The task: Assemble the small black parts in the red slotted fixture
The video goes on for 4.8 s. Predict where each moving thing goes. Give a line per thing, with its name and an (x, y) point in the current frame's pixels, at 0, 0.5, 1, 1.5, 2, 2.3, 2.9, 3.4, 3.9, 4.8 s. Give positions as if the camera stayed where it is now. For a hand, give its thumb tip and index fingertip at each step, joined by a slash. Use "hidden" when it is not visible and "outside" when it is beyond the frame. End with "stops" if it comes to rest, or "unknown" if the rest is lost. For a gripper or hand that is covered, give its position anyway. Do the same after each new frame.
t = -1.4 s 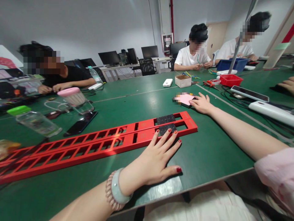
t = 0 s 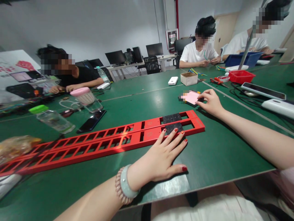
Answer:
small black plastic part: (201, 99) (190, 106) (185, 118) (184, 122) (184, 124) (184, 124) (184, 125) stops
right hand: (196, 103)/(197, 99) (187, 110)/(186, 105) (186, 126)/(182, 116) (186, 130)/(180, 120) (185, 131)/(179, 121) (185, 131)/(179, 122) (185, 131)/(179, 124) (186, 130)/(183, 127) stops

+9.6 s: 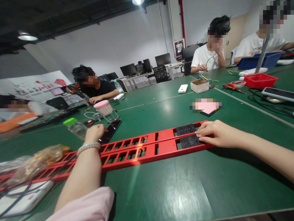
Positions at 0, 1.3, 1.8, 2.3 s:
left hand: (103, 125)/(105, 130) (120, 126)/(111, 127) (106, 126)/(105, 131) unknown

